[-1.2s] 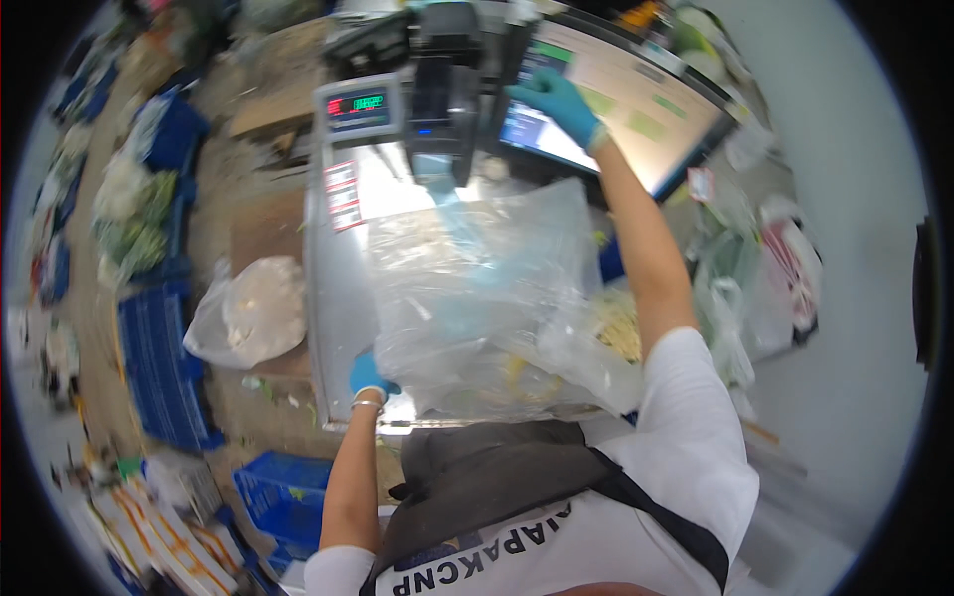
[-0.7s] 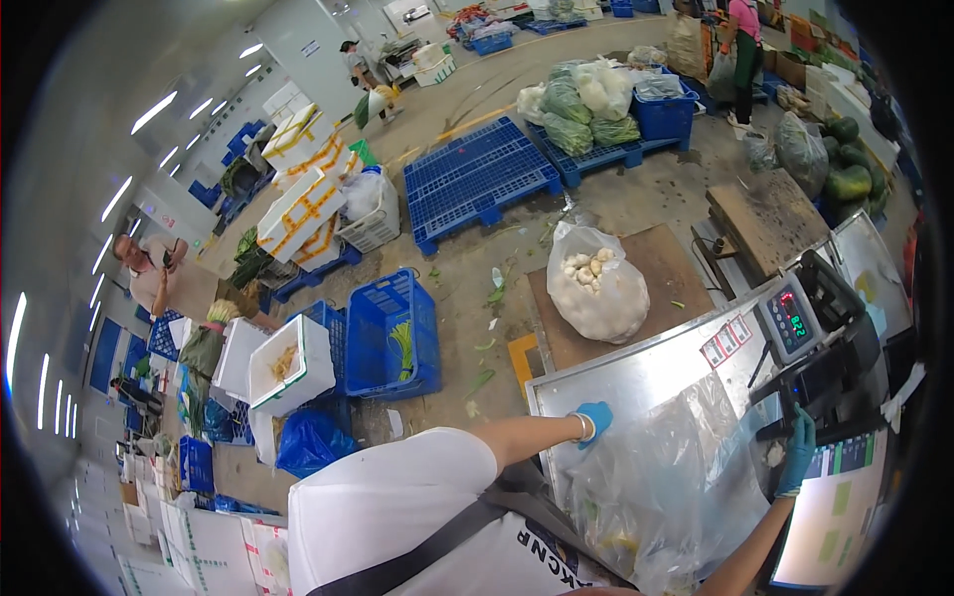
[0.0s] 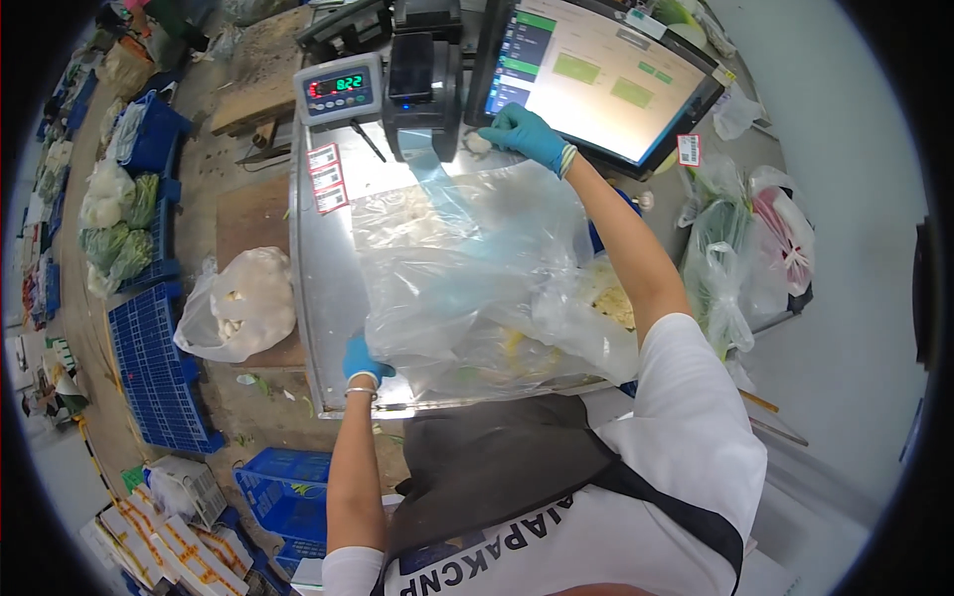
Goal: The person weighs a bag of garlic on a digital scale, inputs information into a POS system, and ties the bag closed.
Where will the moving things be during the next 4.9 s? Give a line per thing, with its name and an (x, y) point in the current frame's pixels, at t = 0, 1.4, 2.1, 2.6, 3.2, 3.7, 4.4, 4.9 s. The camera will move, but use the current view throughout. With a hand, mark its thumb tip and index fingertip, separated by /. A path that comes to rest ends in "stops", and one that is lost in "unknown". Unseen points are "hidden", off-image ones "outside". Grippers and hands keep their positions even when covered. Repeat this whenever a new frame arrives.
right hand: (476, 135)/(501, 136) (476, 131)/(498, 130) (480, 119)/(502, 121) (475, 128)/(498, 128) (481, 112)/(504, 115) (544, 130)/(561, 133) (555, 103)/(572, 109) (554, 115)/(575, 118)

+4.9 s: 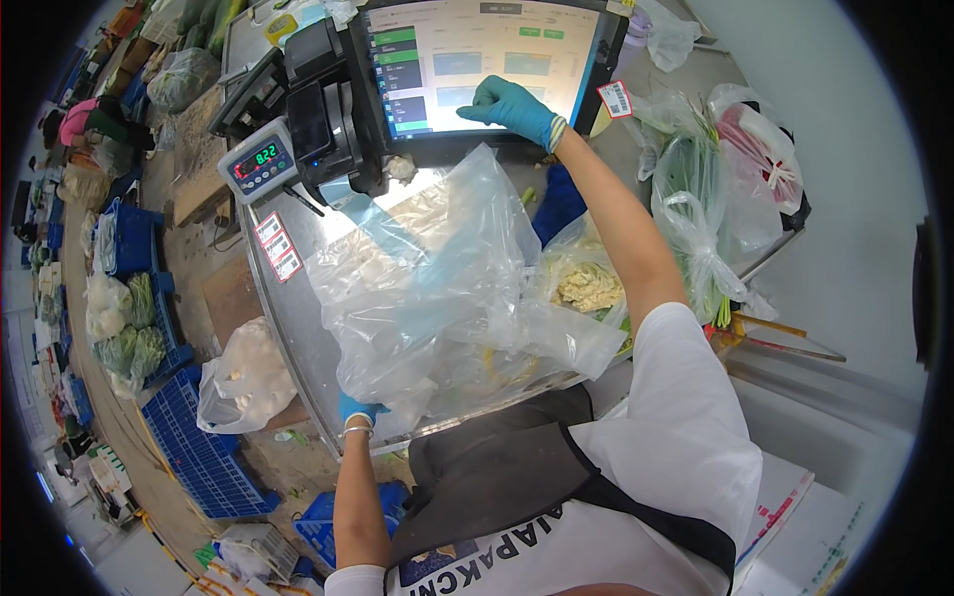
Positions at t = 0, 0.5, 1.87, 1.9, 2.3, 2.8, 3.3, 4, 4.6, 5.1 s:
right hand: (460, 116)/(486, 110) (455, 102)/(481, 103) (521, 110)/(537, 116) (518, 113)/(533, 119) (508, 108)/(526, 112) (505, 93)/(524, 100) (411, 97)/(437, 95) (493, 139)/(502, 148) (423, 170)/(425, 177) (403, 197)/(399, 200)

